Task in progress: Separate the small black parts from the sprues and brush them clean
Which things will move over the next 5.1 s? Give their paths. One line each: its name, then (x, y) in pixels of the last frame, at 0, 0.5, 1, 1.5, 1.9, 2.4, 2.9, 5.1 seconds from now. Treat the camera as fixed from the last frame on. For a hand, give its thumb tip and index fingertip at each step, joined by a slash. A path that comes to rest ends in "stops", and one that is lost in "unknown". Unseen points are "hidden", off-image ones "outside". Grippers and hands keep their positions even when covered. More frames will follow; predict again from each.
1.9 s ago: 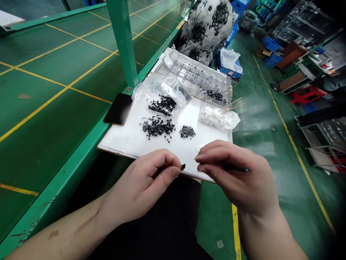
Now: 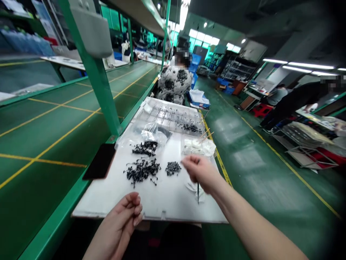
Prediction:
thin blue brush: (198, 189) hidden hidden hidden (240, 223) (220, 216) (219, 221) hidden
small black plastic stem part: hidden hidden hidden (196, 239) (185, 223) (180, 209) (182, 212) (174, 212)
left hand: (141, 204)/(138, 195) (154, 193)/(156, 187) (189, 224)/(195, 217) (194, 234)/(197, 243) (185, 219)/(184, 230) (181, 209)/(180, 220) (181, 211)/(181, 221) (173, 211)/(173, 221)
right hand: (181, 156)/(184, 164) (172, 217)/(169, 210) (196, 241)/(191, 241) (197, 244)/(198, 241) (266, 225)/(230, 212) (258, 209)/(242, 225) (244, 215)/(240, 218) unknown

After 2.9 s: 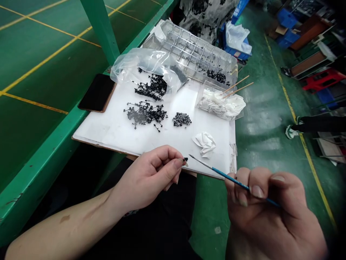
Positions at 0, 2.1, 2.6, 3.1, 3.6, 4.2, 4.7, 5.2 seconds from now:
thin blue brush: (234, 180) hidden hidden (250, 186) (252, 199) (257, 202) (279, 197) (299, 193)
small black plastic stem part: (185, 160) (175, 157) (168, 149) (183, 161) (189, 175) (193, 176) (195, 179) (181, 166)
left hand: (185, 159)/(182, 168) (175, 157)/(172, 166) (169, 148)/(167, 158) (181, 160)/(179, 171) (185, 176)/(185, 186) (188, 180)/(186, 187) (207, 188)/(193, 187) (181, 172)/(179, 178)

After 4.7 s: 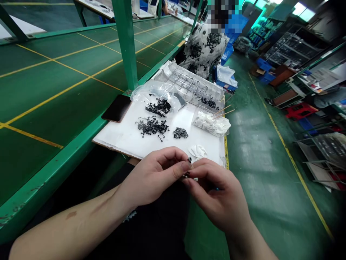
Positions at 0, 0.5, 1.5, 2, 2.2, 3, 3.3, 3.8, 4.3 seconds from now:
thin blue brush: (235, 174) (248, 173) (222, 176) (223, 175) hidden hidden hidden hidden hidden
small black plastic stem part: (189, 163) (180, 158) (187, 157) (187, 157) (183, 157) (163, 148) (167, 149) (188, 163) (198, 177)
left hand: (194, 164)/(187, 167) (180, 160)/(178, 167) (187, 158)/(185, 166) (187, 158)/(185, 165) (182, 157)/(180, 165) (163, 147)/(162, 154) (167, 148)/(165, 156) (185, 164)/(185, 172) (191, 179)/(195, 187)
right hand: (188, 180)/(188, 181) (331, 187)/(276, 177) (257, 186)/(273, 176) (258, 185)/(274, 176) unknown

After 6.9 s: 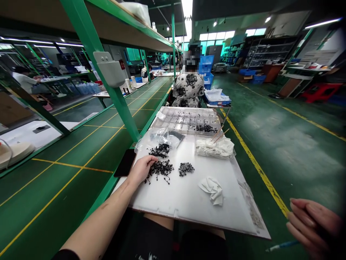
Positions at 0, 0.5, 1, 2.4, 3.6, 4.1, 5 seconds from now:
bunch of black plastic sprues: (152, 165) (143, 162) (161, 163) (175, 215) (146, 191) (169, 217) hidden
left hand: (157, 159)/(157, 160) (141, 151)/(144, 151) (160, 163)/(159, 158) (177, 200)/(182, 188) (149, 183)/(149, 181) (171, 204)/(172, 199) (194, 222)/(195, 231)

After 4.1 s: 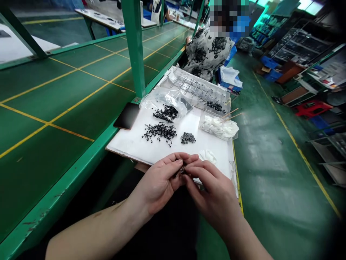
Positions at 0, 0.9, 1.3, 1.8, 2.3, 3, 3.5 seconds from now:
small black plastic stem part: hidden (218, 183) (205, 178) (206, 184) (205, 188) (194, 184) (181, 167)
left hand: (183, 160)/(187, 157) (212, 178)/(208, 184) (213, 179)/(205, 182) (198, 186)/(202, 189) (204, 191)/(200, 195) (198, 182)/(191, 189) (184, 167)/(178, 173)
right hand: (188, 176)/(183, 173) (221, 195)/(223, 190) (208, 192)/(207, 190) (209, 192)/(207, 184) (208, 193)/(204, 181) (218, 192)/(209, 179) (273, 185)/(247, 171)

